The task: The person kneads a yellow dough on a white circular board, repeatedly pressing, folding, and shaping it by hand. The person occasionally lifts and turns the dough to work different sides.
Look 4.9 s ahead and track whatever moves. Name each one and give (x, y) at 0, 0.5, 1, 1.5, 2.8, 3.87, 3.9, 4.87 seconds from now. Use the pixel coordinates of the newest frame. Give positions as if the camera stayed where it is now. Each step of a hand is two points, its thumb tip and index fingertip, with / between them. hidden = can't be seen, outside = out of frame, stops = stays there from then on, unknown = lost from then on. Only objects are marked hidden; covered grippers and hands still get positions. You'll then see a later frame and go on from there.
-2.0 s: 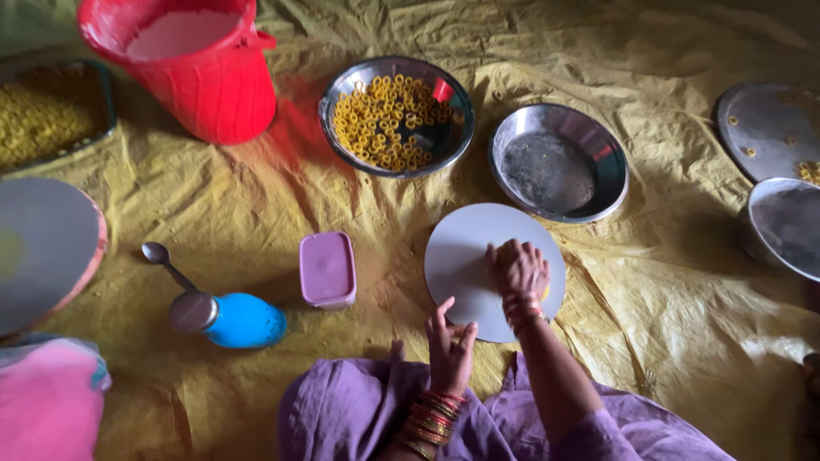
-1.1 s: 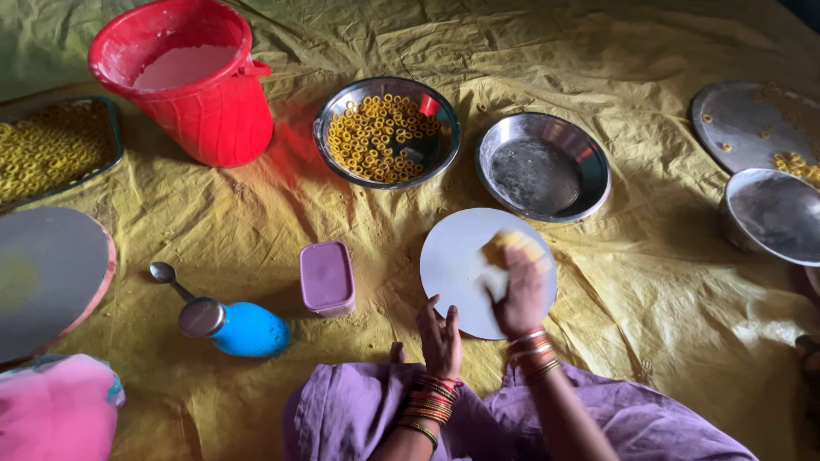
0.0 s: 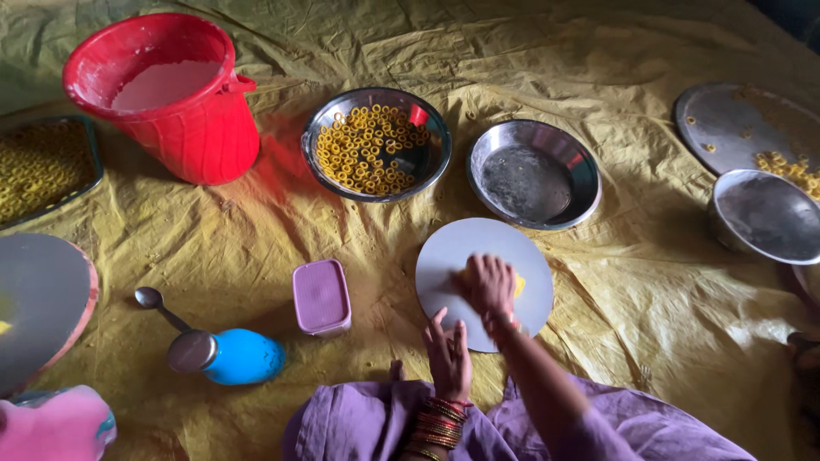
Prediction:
large yellow dough lump: (492, 280) (486, 311) (488, 277) (595, 198) (550, 248) (486, 299) (487, 300) (604, 259)
left hand: (459, 324)/(443, 309) (451, 326)/(437, 313) (453, 322)/(439, 310) (455, 322)/(439, 307) (453, 320)/(429, 306) (444, 319)/(427, 305) stops
right hand: (451, 276)/(472, 266) (485, 311)/(490, 298) (481, 253)/(483, 261) (637, 204)/(613, 182) (578, 235)/(559, 228) (441, 299)/(454, 263) (444, 302)/(454, 265) (592, 264)/(627, 251)

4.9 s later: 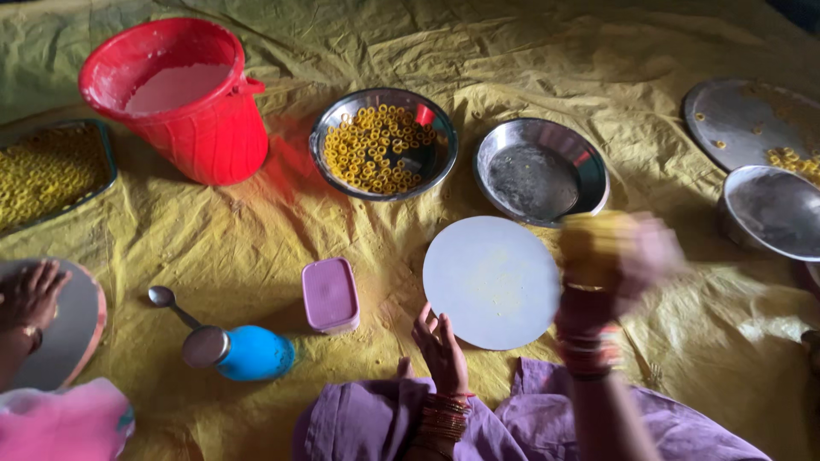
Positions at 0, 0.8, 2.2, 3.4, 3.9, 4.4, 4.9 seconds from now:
large yellow dough lump: (597, 250) (523, 278) (505, 290) (511, 287) (485, 219) stops
small yellow dough piece: hidden hidden hidden hidden (561, 285) (548, 278) (542, 291)
left hand: (442, 315)/(428, 303) (446, 320)/(435, 309) (469, 332)/(447, 310) (500, 292)/(508, 269) (487, 222)/(468, 206) (509, 246)/(488, 205) (467, 296)/(432, 249)
right hand: (585, 254)/(620, 241) (456, 252)/(492, 226) (527, 285)/(533, 264) (536, 296)/(525, 297) (556, 284)/(553, 277) (548, 270)/(541, 265) (519, 292)/(530, 272)

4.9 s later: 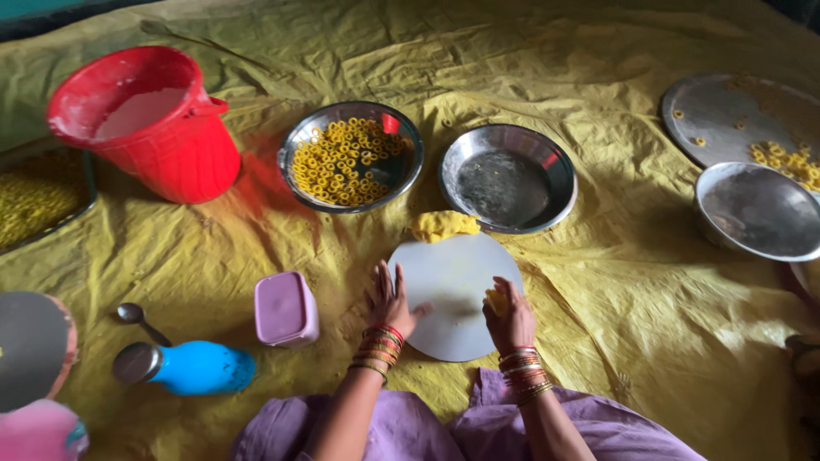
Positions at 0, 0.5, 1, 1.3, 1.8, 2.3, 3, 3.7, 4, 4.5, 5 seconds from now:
large yellow dough lump: (445, 227) (436, 225) (439, 255) (455, 219) (468, 249) (481, 250) (473, 220) (452, 257) (460, 270) (455, 221) (465, 237)
left hand: (433, 307)/(396, 261) (444, 328)/(402, 279) stops
right hand: (482, 302)/(492, 280) (420, 233)/(434, 188) (426, 275)/(438, 239) (441, 228)/(453, 206) (454, 243)/(464, 227) (481, 224)/(494, 215) (457, 221)/(463, 205) (435, 248)/(438, 225) (449, 288)/(449, 252) (430, 247)/(448, 205) (477, 250)/(510, 230)

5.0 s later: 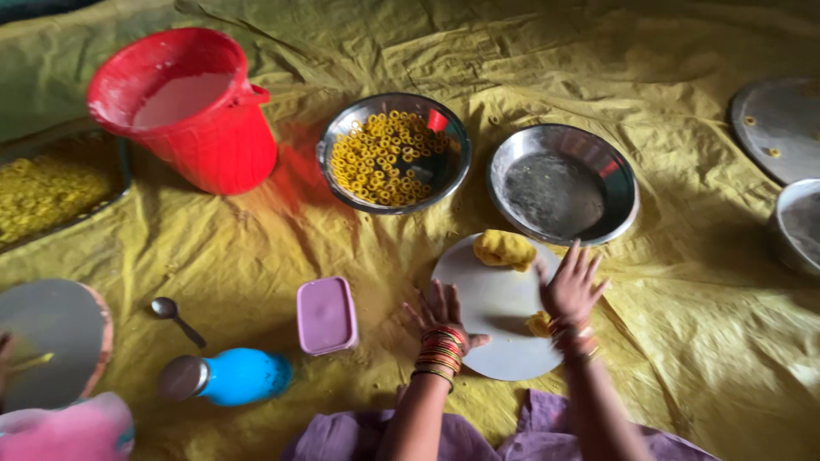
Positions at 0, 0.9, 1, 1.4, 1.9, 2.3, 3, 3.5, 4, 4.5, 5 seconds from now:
small yellow dough piece: (539, 324) hidden hidden hidden hidden (545, 386) (532, 354) (533, 348) (535, 335) (538, 323) (540, 311)
left hand: (488, 338)/(449, 282) (484, 337)/(451, 283) (476, 331)/(453, 281) (488, 337)/(455, 283) (497, 338)/(460, 285) (505, 396)/(478, 358) outside/(515, 458) outside/(513, 460) (500, 412)/(499, 392) (463, 354)/(460, 318) (460, 332)/(458, 327)
right hand: (531, 264)/(569, 245) (510, 286)/(564, 262) (496, 312)/(548, 284) (516, 283)/(562, 259) (508, 324)/(546, 302) (535, 375)/(539, 351) (527, 371)/(548, 346) (522, 361)/(528, 337) (492, 369)/(530, 331) (526, 279)/(574, 264) (546, 267)/(602, 254)

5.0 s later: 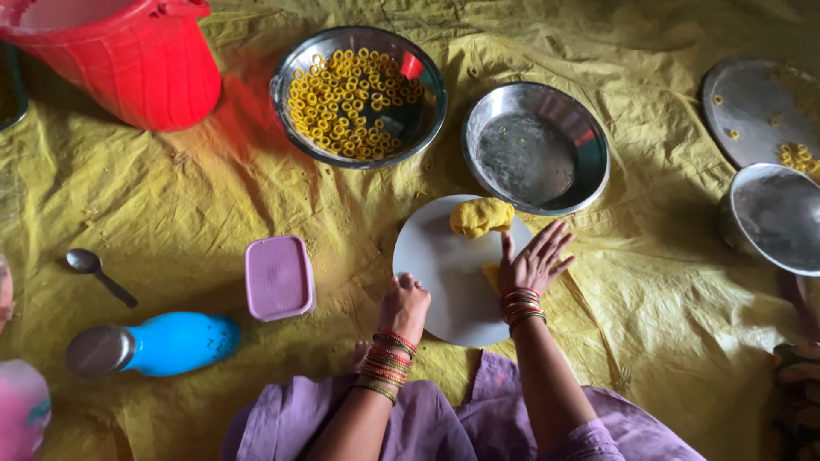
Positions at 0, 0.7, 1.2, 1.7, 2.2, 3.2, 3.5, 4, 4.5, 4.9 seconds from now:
large yellow dough lump: (482, 216) (482, 216) (482, 216) (482, 216) (482, 216) (501, 212) (495, 210) (508, 214) stops
small yellow dough piece: (495, 274) (463, 313) (492, 305) (497, 305) (503, 305) (485, 305) (485, 305) (506, 307) (493, 328) (493, 317)
left hand: (413, 295)/(411, 290) (415, 295)/(419, 280) (418, 292)/(419, 285) (419, 295)/(418, 293) (419, 297)/(418, 294) (427, 299)/(424, 297) (422, 290)/(421, 292) (423, 293)/(424, 296) (428, 298)/(425, 293) (482, 339)/(484, 310)
right hand: (504, 230)/(559, 218) (465, 319)/(466, 296) (450, 310)/(485, 277) (451, 265)/(498, 224) (448, 266)/(493, 230) (475, 225)/(508, 187) (473, 226)/(510, 198) (461, 247)/(505, 220) (449, 324)/(466, 287) (504, 322)/(507, 304)

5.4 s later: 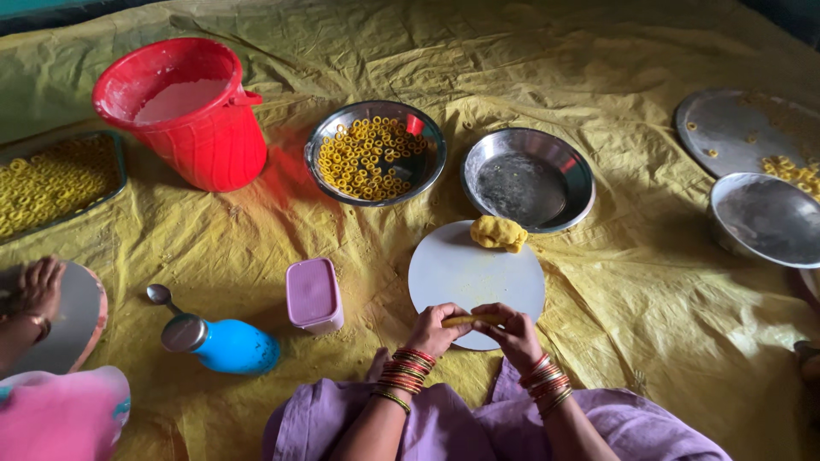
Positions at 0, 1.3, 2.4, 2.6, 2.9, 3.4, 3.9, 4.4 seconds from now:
left hand: (472, 324)/(470, 322) (449, 311)/(464, 301) (448, 298)/(448, 268) (421, 278)/(419, 251) (396, 294)/(399, 276) (421, 314)/(418, 296) stops
right hand: (478, 323)/(474, 311) (484, 258)/(487, 239) (476, 238)/(494, 207) (445, 315)/(457, 278) (435, 290)/(473, 260) (418, 337)/(457, 305) (431, 315)/(475, 286) (468, 269)/(515, 250)

